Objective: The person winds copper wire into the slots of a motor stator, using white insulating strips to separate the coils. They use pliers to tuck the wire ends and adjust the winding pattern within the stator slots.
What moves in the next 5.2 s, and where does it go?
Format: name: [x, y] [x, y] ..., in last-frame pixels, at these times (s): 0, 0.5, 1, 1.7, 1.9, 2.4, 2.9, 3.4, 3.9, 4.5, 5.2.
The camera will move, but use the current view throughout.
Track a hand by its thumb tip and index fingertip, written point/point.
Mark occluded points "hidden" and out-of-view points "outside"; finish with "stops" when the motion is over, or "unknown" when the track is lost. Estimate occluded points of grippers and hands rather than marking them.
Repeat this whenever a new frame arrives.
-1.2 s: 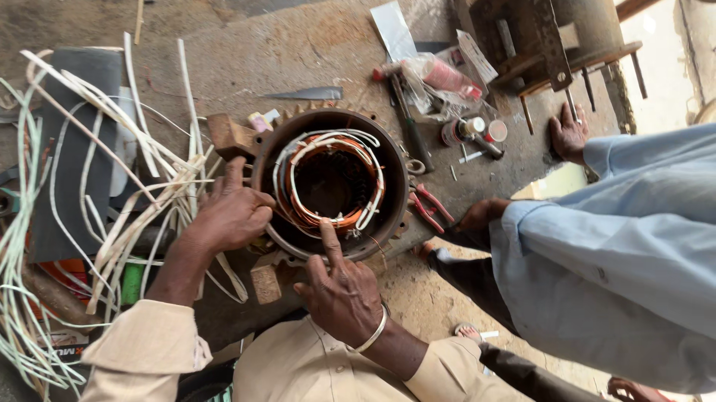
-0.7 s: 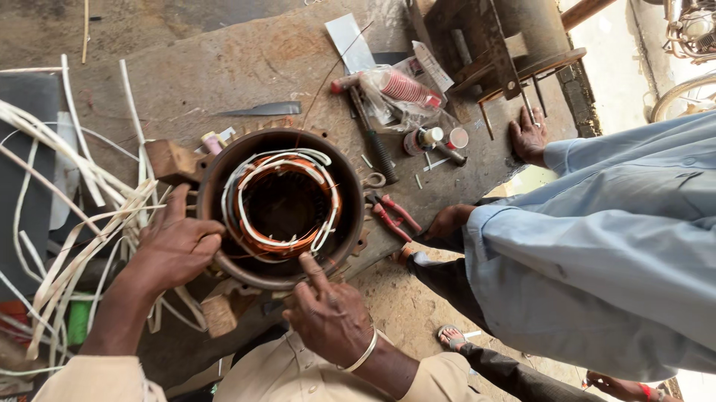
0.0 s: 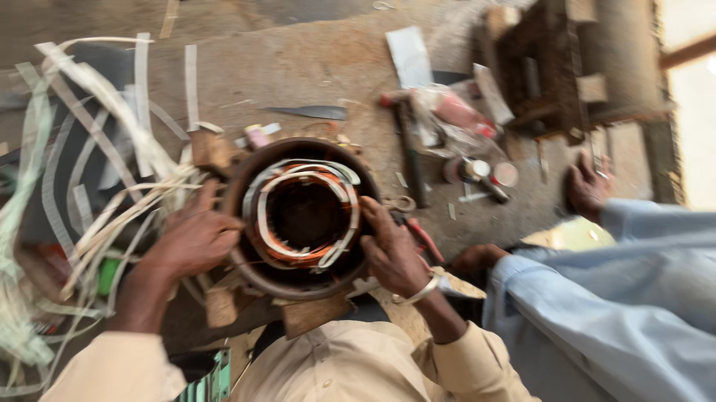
left hand: [231, 235]/[243, 227] [228, 237]/[239, 244] [231, 238]/[249, 227] [232, 238]/[247, 224] [228, 240]/[248, 224] [231, 239]/[245, 230] [232, 240]/[240, 237] [228, 239]/[241, 230] [224, 239]/[231, 247] [218, 245]/[237, 233] [325, 303]/[311, 280]
right hand: [368, 239]/[365, 198] [357, 245]/[351, 208] [211, 324]/[248, 290] [204, 319]/[239, 281] [204, 322]/[243, 279] [265, 327]/[289, 310] [303, 324]/[310, 298] [356, 235]/[357, 197] [351, 235]/[350, 198] [332, 263]/[302, 245] [351, 299]/[324, 272]

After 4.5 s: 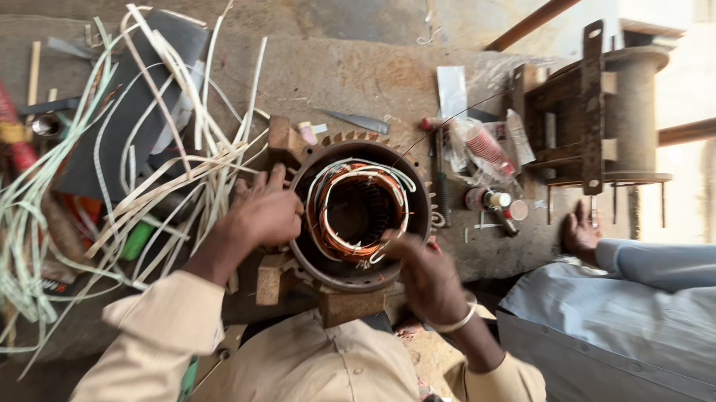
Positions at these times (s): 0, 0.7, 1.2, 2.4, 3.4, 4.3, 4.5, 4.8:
copper wire lead: [446, 119] [446, 119] [446, 119] [446, 119] [446, 119] [428, 129] [430, 133] [413, 148]
left hand: [284, 221]/[297, 213] [384, 293]/[372, 269] [381, 294]/[371, 268] [379, 297]/[368, 272] [381, 299]/[369, 274] [399, 179]/[393, 155] [412, 168]/[414, 158] [413, 168]/[414, 158]
right hand: [403, 256]/[385, 235] [410, 293]/[393, 264] [443, 256]/[440, 202] [354, 182]/[367, 175] [440, 245]/[427, 196] [460, 131]/[450, 117] [453, 134]/[442, 124] [428, 152]/[415, 138]

